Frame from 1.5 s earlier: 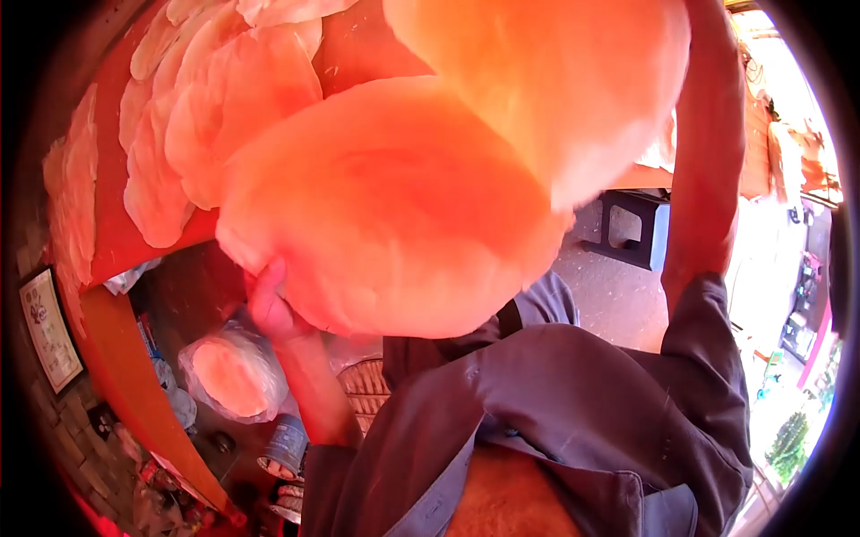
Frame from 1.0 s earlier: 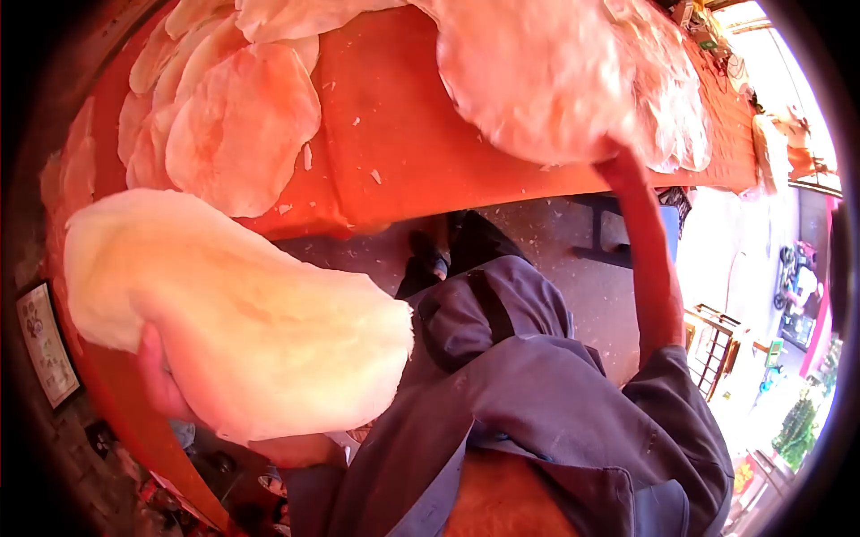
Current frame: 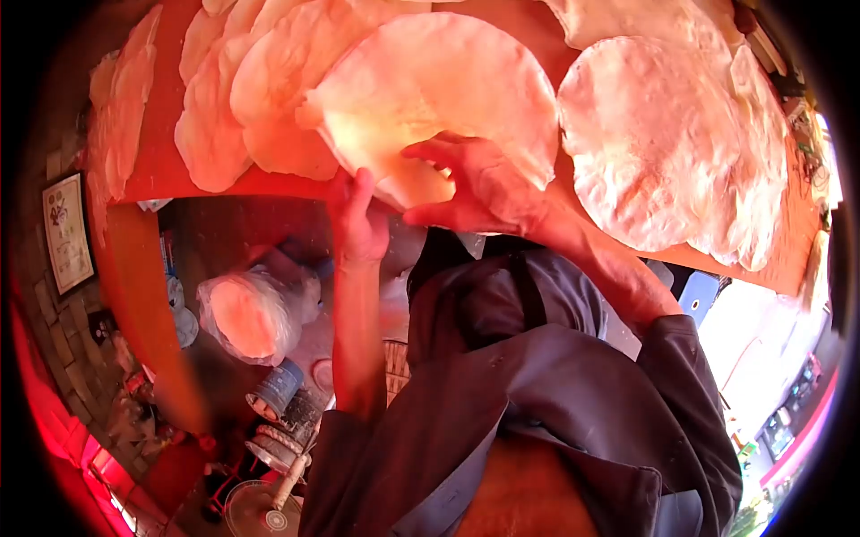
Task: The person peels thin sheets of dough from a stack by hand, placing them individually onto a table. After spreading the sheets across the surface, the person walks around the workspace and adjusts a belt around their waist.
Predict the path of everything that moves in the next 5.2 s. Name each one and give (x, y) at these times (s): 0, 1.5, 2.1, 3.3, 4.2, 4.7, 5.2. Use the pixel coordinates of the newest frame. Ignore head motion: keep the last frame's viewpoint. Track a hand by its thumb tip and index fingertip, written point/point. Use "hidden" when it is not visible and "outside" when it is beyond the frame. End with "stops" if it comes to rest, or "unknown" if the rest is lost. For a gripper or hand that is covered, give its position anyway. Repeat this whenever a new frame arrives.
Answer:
stack of thin dough sheets: (437, 121) (420, 160) (434, 158) (373, 214) (263, 176) (369, 100) (378, 145)
thin round dough sheet: (437, 101) (407, 116) (549, 18) hidden hidden hidden hidden
thin round dough sheet: hidden hidden hidden (341, 169) (497, 120) (504, 129) (504, 129)
left hand: (359, 171)/(368, 142) (362, 201)/(353, 174) (357, 229)/(358, 208) (304, 245)/(306, 228) (152, 180)/(166, 134) (266, 174)/(266, 156) (318, 181)/(328, 161)
right hand: (426, 203)/(419, 153) (412, 168)/(418, 166) unknown

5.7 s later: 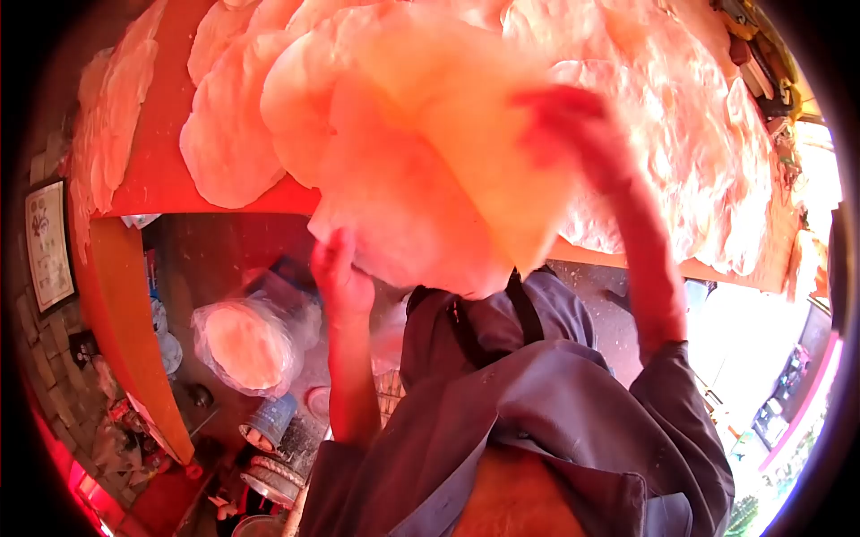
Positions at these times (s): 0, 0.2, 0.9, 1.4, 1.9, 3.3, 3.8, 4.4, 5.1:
stack of thin dough sheets: (410, 208) (394, 208) (221, 245) (496, 108) stops
thin round dough sheet: (470, 121) (599, 126) (494, 37) outside outside outside outside outside hidden
left hand: (344, 234)/(346, 216) (331, 253)/(334, 236) (108, 219)/(102, 187) (537, 245)/(531, 213) (476, 234)/(471, 207) (452, 226)/(444, 187) (442, 227)/(433, 192) (273, 266)/(270, 252) (330, 355)/(330, 354)
right hand: (541, 111)/(521, 110) (692, 57)/(655, 32) (610, 75)/(603, 74) (645, 181)/(651, 165) (517, 224)/(525, 176) (516, 242)/(528, 196) (511, 240)/(522, 193) (511, 193)/(520, 190) (267, 245)/(251, 233)

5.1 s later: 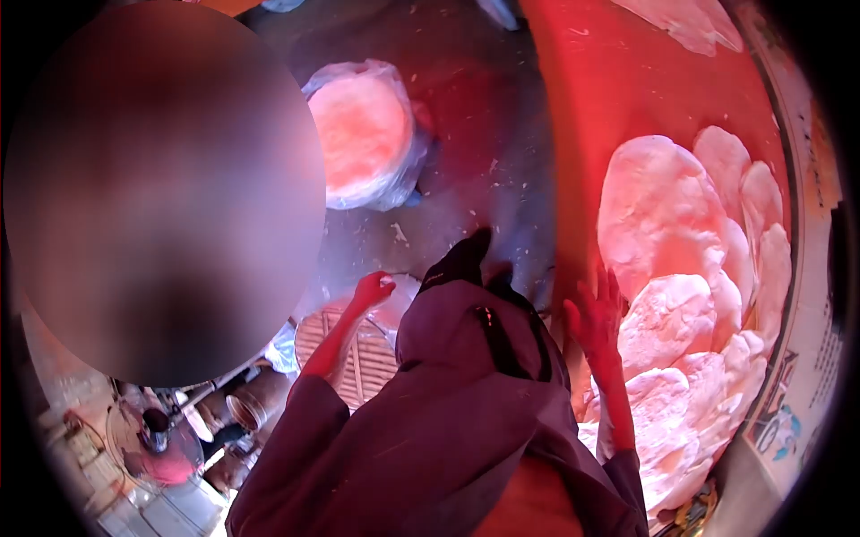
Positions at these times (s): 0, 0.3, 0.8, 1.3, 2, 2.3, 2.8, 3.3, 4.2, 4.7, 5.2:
left hand: (394, 284)/(390, 278) (388, 332)/(387, 329) (396, 206)/(399, 205) (503, 333)/(508, 325) (514, 465)/(517, 466) (494, 478)/(497, 480) (460, 509)/(463, 506) (465, 526)/(465, 522) outside outside outside
right hand: (575, 302)/(587, 282) (566, 309)/(578, 292) (530, 360)/(539, 357) (490, 436)/(483, 434) (404, 398)/(407, 389) (396, 420)/(395, 412) (368, 455)/(364, 446) (387, 462)/(384, 454) outside outside/(343, 529) outside

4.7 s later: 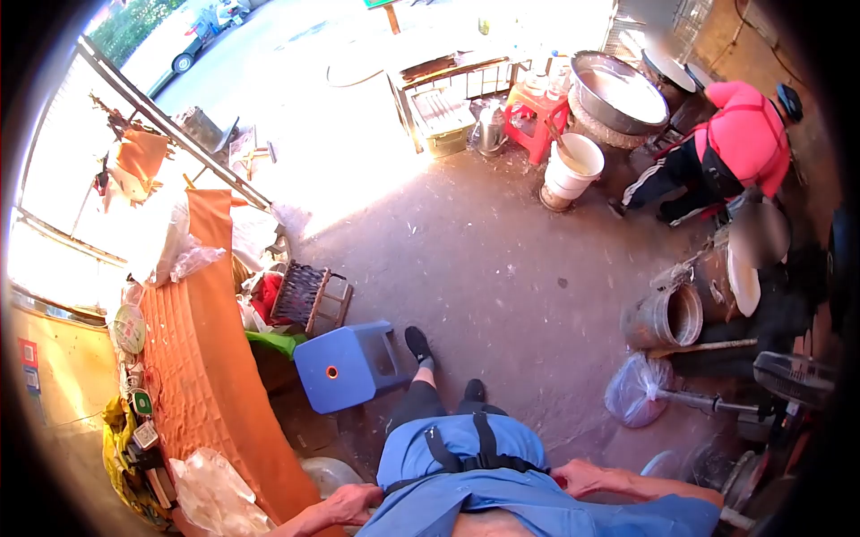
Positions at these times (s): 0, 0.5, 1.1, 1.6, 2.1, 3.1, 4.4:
left hand: (384, 514)/(383, 496) (341, 423)/(342, 419) (501, 431)/(497, 427) (554, 444)/(548, 439) (575, 486)/(570, 477) (544, 530)/(543, 523) outside
right hand: (551, 497)/(549, 483) (513, 404)/(521, 399) (493, 273)/(496, 268) (491, 326)/(489, 317) (493, 414)/(490, 404) outside outside

